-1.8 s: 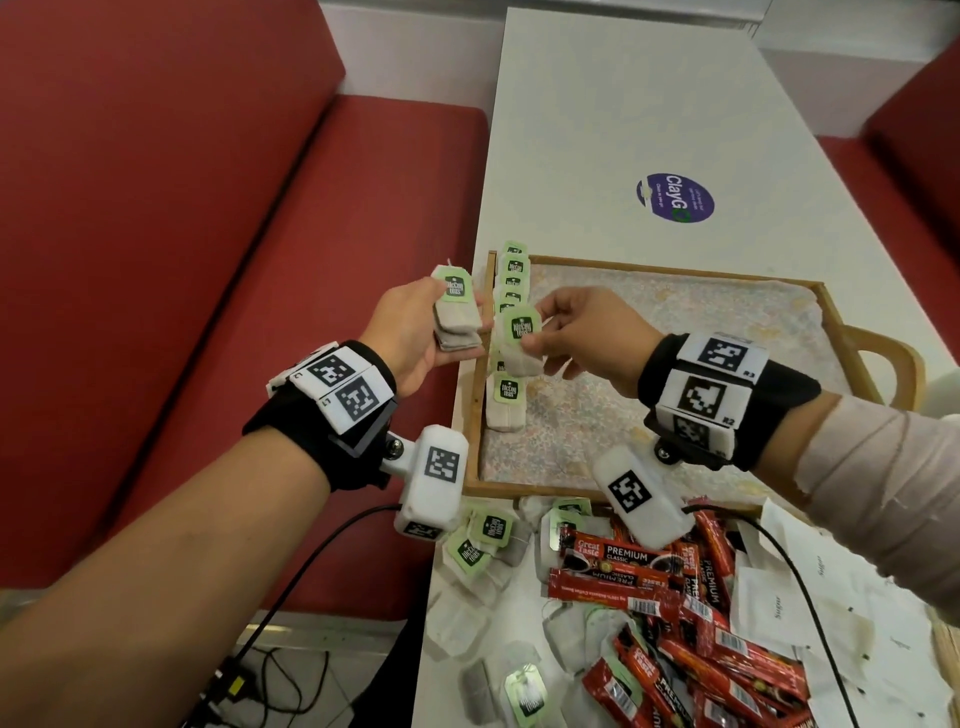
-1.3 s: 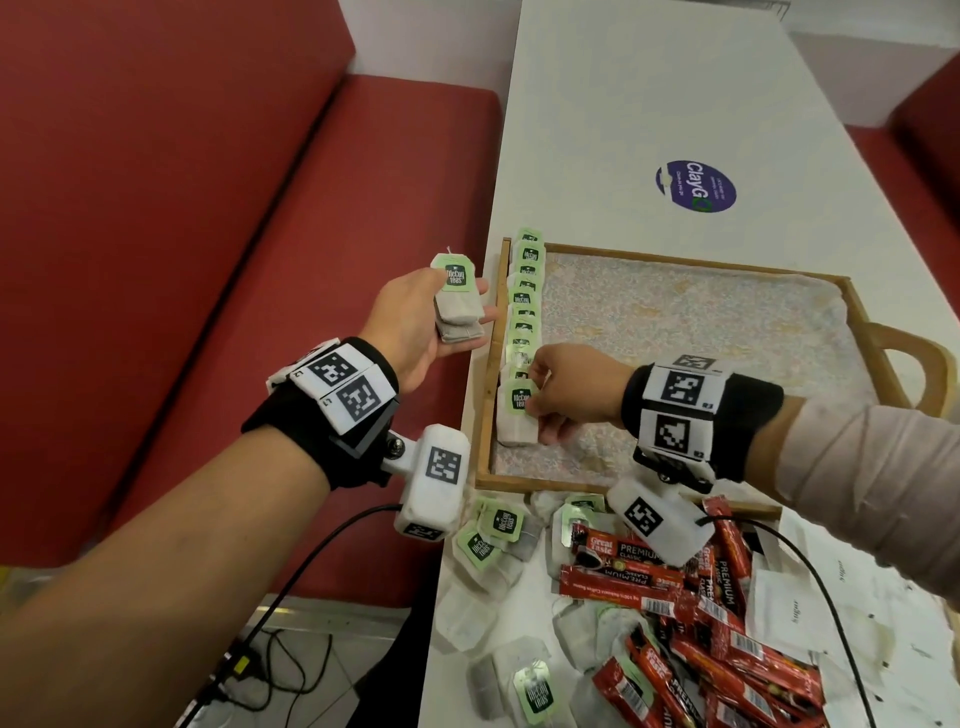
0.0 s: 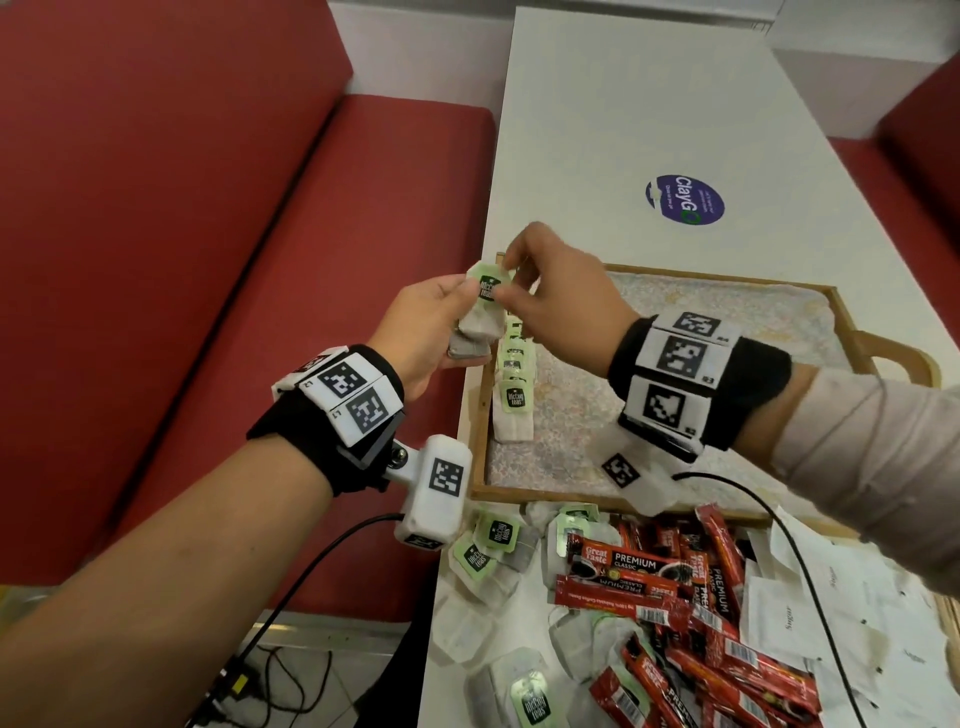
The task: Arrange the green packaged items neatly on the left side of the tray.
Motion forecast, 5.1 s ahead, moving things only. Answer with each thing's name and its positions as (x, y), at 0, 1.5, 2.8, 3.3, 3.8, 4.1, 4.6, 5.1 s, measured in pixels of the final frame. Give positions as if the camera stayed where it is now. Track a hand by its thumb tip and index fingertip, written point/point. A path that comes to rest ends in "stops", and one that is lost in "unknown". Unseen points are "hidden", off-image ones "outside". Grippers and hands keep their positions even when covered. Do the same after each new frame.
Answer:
green-tagged tea bag: (485, 300) (505, 441) hidden hidden hidden hidden hidden hidden
green-tagged tea bag: (468, 345) (460, 324) (516, 439) (524, 455) (512, 449) (515, 460) stops
green-tagged tea bag: (504, 536) (504, 536) (504, 536) (504, 536) (504, 536) (504, 536) (489, 565) (509, 549)
green-tagged tea bag: (482, 570) (482, 570) (482, 570) (482, 570) (482, 570) (482, 570) (486, 586) (471, 525)
left hand: (476, 282)/(501, 292) (451, 317)/(478, 280) (506, 421)/(507, 395) (523, 452)/(525, 435) (517, 462)/(485, 448) (495, 548)/(452, 520) (483, 574)/(464, 546) (506, 580)/(482, 558)
right hand: (492, 284)/(505, 271) (515, 458)/(519, 434) (514, 447)/(522, 427) (520, 438)/(542, 429) (513, 477)/(521, 470) (503, 524)/(486, 498) (497, 530)/(477, 511) (511, 528)/(486, 501)

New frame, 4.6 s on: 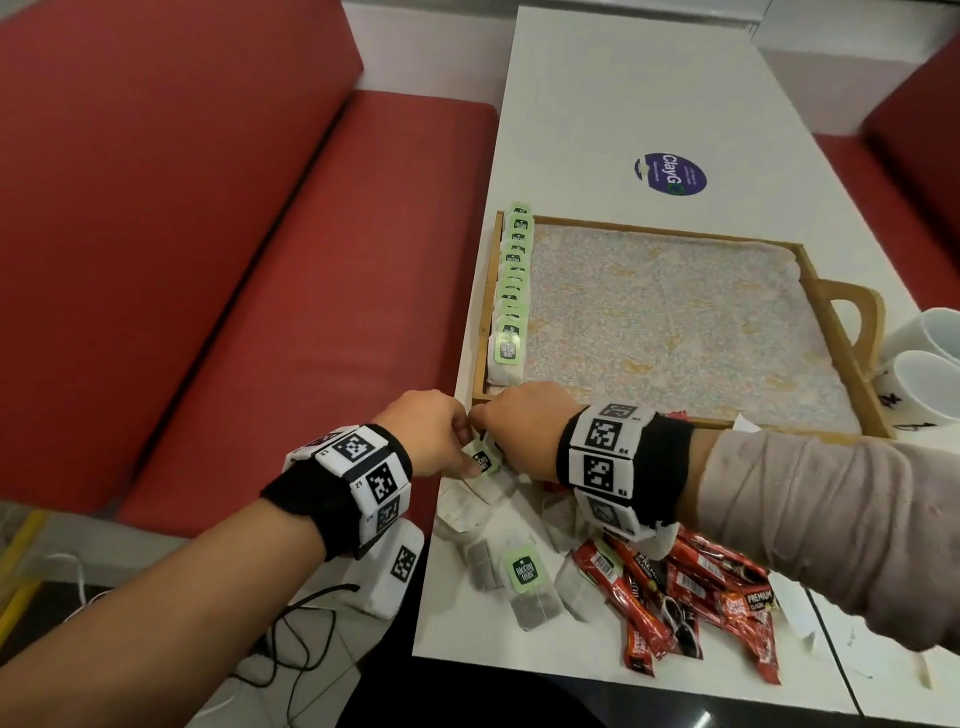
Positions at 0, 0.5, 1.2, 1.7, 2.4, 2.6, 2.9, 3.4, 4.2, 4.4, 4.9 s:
green-tagged tea bag: (486, 462) (504, 447) (532, 328) (506, 357) (494, 377) (496, 375) (508, 355) (508, 355) (508, 355) (508, 355) hidden
green-tagged tea bag: hidden hidden (476, 326) (473, 305) (468, 294) (467, 299) (470, 303) (472, 302) (487, 292) (498, 295) (513, 367)
green-tagged tea bag: (483, 480) (471, 425) (454, 345) (453, 329) (450, 321) (448, 324) (450, 327) (452, 325) (463, 317) (472, 324) (445, 309)
left hand: (481, 472)/(464, 445) (501, 478)/(480, 456) (471, 337)/(470, 331) (466, 318)/(464, 313) (463, 309)/(461, 303) (463, 314)/(455, 301) (462, 317)/(462, 309) (467, 317)/(467, 312) (475, 310)/(478, 301) (487, 320)/(493, 301) (458, 301)/(464, 274)
right hand: (493, 430)/(476, 420) (506, 429)/(484, 410) (524, 332)/(534, 338) (499, 370)/(509, 354) (491, 380)/(485, 376) (493, 371)/(483, 360) (516, 321)/(504, 319) (511, 337)/(513, 279) (504, 329)/(495, 283) (500, 292)/(516, 294) (514, 358)/(499, 354)

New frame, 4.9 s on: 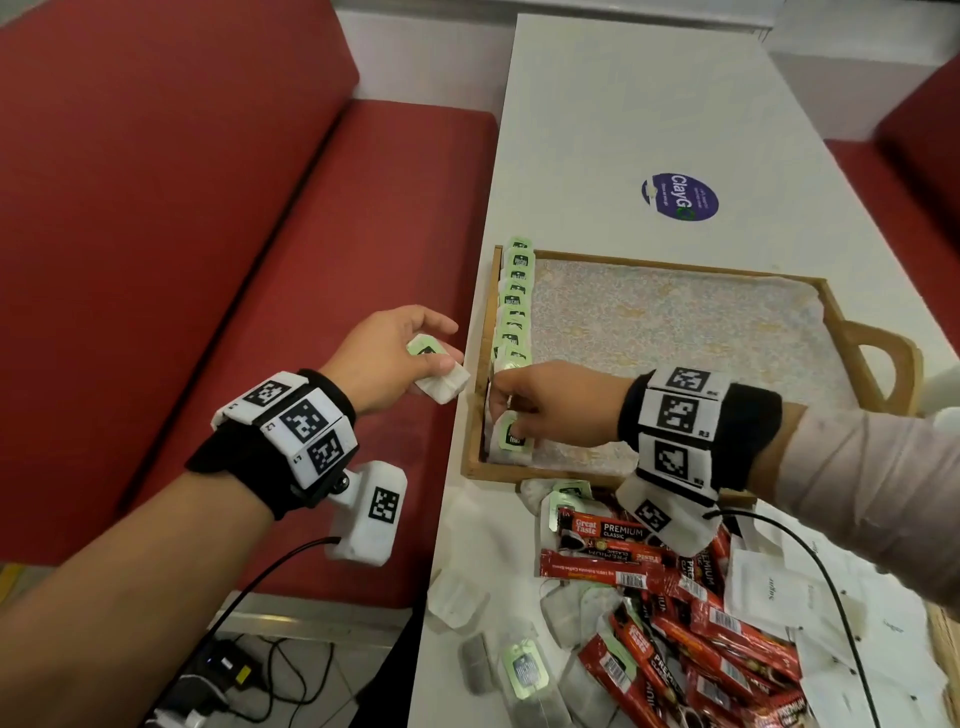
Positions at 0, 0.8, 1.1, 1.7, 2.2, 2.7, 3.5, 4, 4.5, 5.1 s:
green-tagged tea bag: (437, 368) (452, 360) (483, 423) (520, 509) (526, 524) (532, 503) (516, 399) (400, 420) (384, 446) (418, 412)
green-tagged tea bag: (456, 599) (456, 599) (456, 599) (456, 599) (456, 599) (456, 599) (456, 599) (456, 599) (447, 595) (457, 576)
green-tagged tea bag: hidden hidden hidden hidden hidden (570, 487) (574, 419) (464, 430) (450, 457) (484, 427)
green-tagged tea bag: hidden hidden hidden hidden hidden hidden (547, 378) (428, 396) (414, 420) (450, 390)
green-tagged tea bag: (557, 513) (557, 513) (557, 513) (557, 513) (557, 513) (553, 472) (547, 400) (431, 428) (415, 457) (449, 426)
left hand: (451, 359)/(457, 329) (468, 351)/(450, 340) (507, 411)/(491, 410) (537, 515)/(515, 506) (556, 530)/(535, 503) (558, 498)/(552, 469) (574, 412)/(560, 380) (456, 424)/(440, 397) (442, 450)/(426, 424) (475, 420)/(459, 389)
right hand: (513, 422)/(496, 416) (501, 427)/(486, 425) (560, 435)/(554, 435) (589, 500)/(608, 510) (581, 514)/(565, 495) (576, 490)/(571, 479) (560, 386)/(562, 388) (483, 558)/(468, 535) (453, 605)/(445, 560) (465, 560)/(460, 547)

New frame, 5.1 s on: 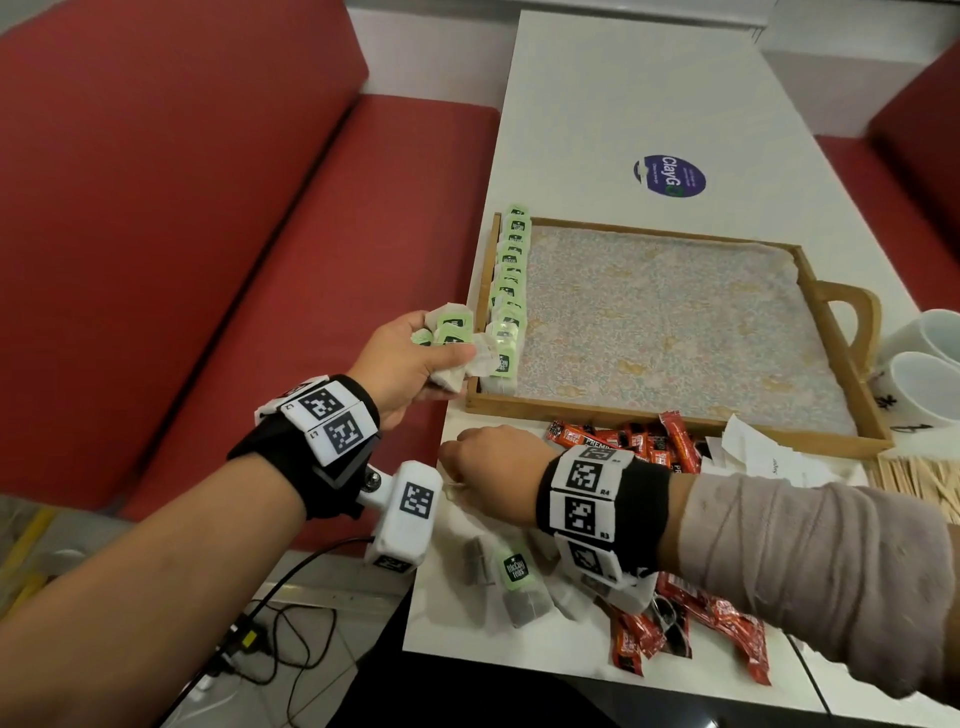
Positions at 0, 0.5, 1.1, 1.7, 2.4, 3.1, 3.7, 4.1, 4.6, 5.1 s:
green-tagged tea bag: (423, 339) (409, 313) (502, 259) (473, 196) (472, 200) (476, 191) (482, 196) (465, 190) (458, 190) (457, 197)
green-tagged tea bag: (456, 492) (490, 392) (550, 213) (548, 203) (546, 193) (554, 120) stops
green-tagged tea bag: (482, 354) (468, 324) (501, 223) (526, 151) (528, 152) (536, 130) (551, 90) (564, 88) (549, 208) (544, 192)
green-tagged tea bag: (451, 320) (438, 293) (539, 254) (500, 186) (497, 186) (499, 174) (505, 167) (486, 159) (480, 161) (480, 167)
green-tagged tea bag: (450, 353) (436, 325) (523, 277) (495, 208) (493, 210) (497, 201) (506, 202) (487, 192) (482, 194) (480, 200)
left hand: (473, 347)/(460, 320) (461, 322)/(452, 297) (545, 284)/(541, 264) (511, 212)/(509, 192) (512, 211)/(507, 189) (518, 195)/(510, 182) (522, 194)/(517, 182) (500, 180)/(495, 171) (493, 182)/(489, 174) (494, 188)/(490, 181)
right hand: (463, 477)/(459, 468) (482, 387)/(484, 385) (554, 231)/(550, 225) (553, 214)/(545, 213) (547, 208)/(545, 204) (530, 189)/(541, 186) (547, 147)/(550, 142) (566, 144)/(568, 142) (554, 255)/(541, 228) (548, 222)/(547, 209)

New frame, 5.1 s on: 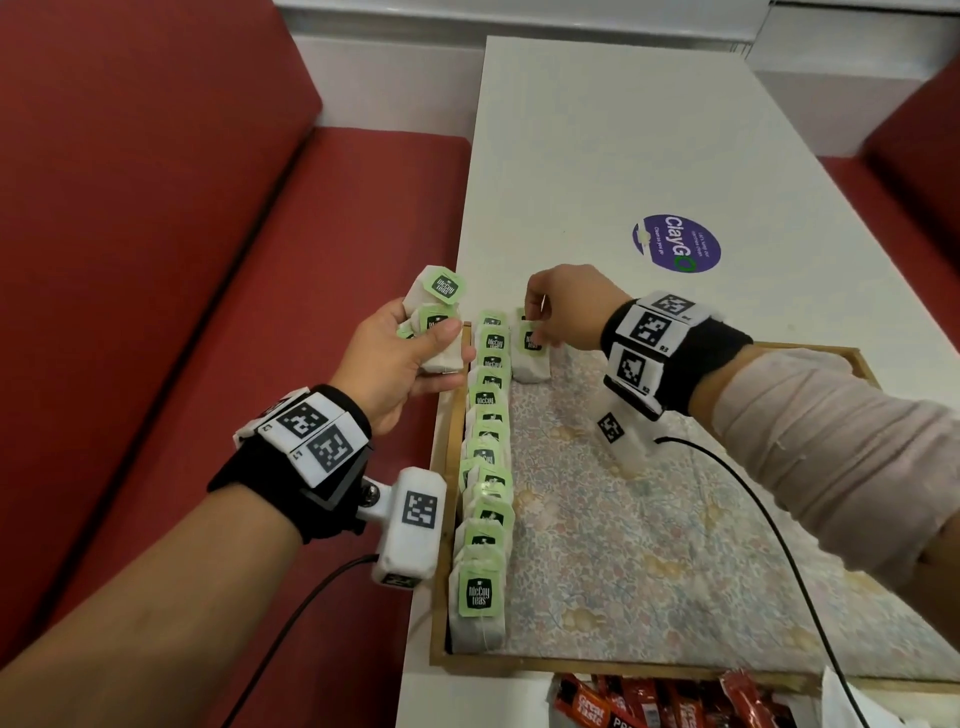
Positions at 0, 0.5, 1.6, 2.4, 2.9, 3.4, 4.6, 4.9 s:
green-tagged tea bag: (406, 330) (418, 328) hidden hidden hidden hidden (448, 319) (432, 318)
green-tagged tea bag: (437, 288) (454, 288) (507, 295) (483, 275) (482, 275) (523, 303) (542, 371) (542, 371)
green-tagged tea bag: (438, 335) (449, 333) (461, 334) (444, 313) (446, 309) (467, 332) (498, 322) (545, 324)
left hand: (458, 317)/(451, 304) (472, 319)/(467, 305) (472, 293)/(478, 287) (478, 294)/(462, 278) (477, 285)/(468, 278) (500, 321)/(481, 302) (486, 321)/(481, 298) (471, 305)/(460, 290)
right hand: (534, 334)/(532, 317) (512, 281)/(522, 287) (491, 282)/(500, 276) (498, 300)/(506, 302) (494, 310)/(491, 322) (521, 282)/(530, 300) (500, 312)/(514, 322) (550, 316)/(562, 322)

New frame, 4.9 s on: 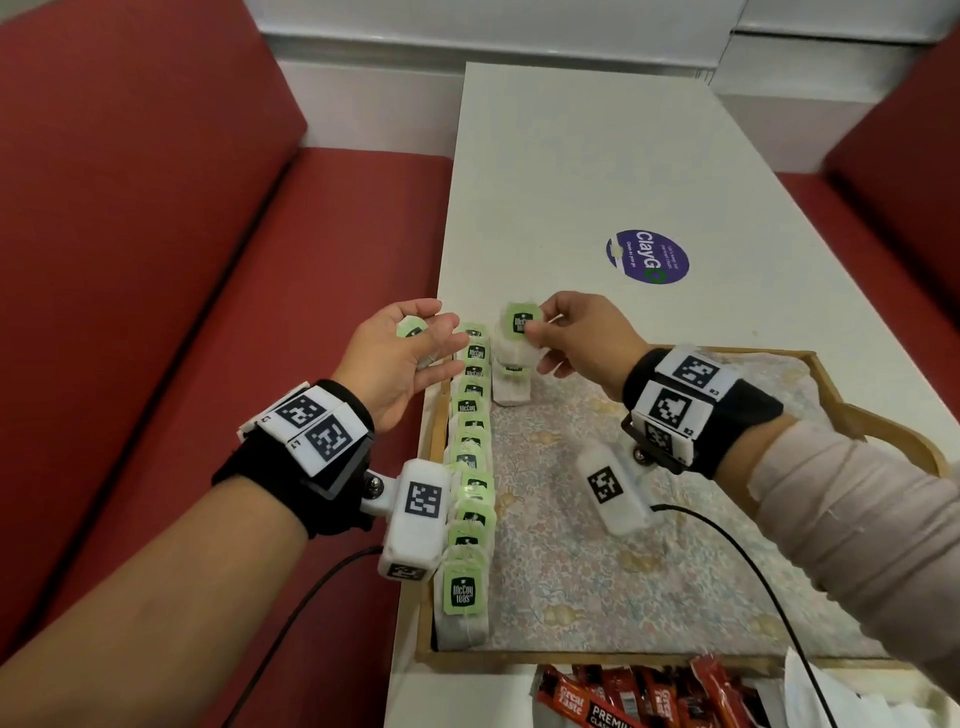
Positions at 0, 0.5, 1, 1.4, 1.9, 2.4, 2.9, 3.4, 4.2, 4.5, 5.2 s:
green-tagged tea bag: (414, 330) (415, 333) (436, 338) (457, 334) (481, 328) (511, 388) (506, 403) (500, 393) (511, 411) stops
green-tagged tea bag: (521, 333) (510, 390) (508, 396) stops
left hand: (451, 317)/(440, 303) (452, 320)/(441, 308) (427, 334)/(451, 304) (469, 345)/(476, 293) (484, 317)/(509, 294) (498, 362)/(518, 351) (488, 361)/(513, 377) (484, 350)/(517, 345) (489, 387)/(499, 361) (504, 605)/(519, 581) outside
right hand: (526, 327)/(538, 331) (514, 381)/(530, 373) (507, 417)/(490, 385) (462, 331)/(488, 327) (490, 346)/(518, 327) (523, 410)/(541, 390) (517, 419)/(527, 413) (517, 424)/(506, 404) (524, 436)/(560, 374) (568, 607)/(575, 558) outside

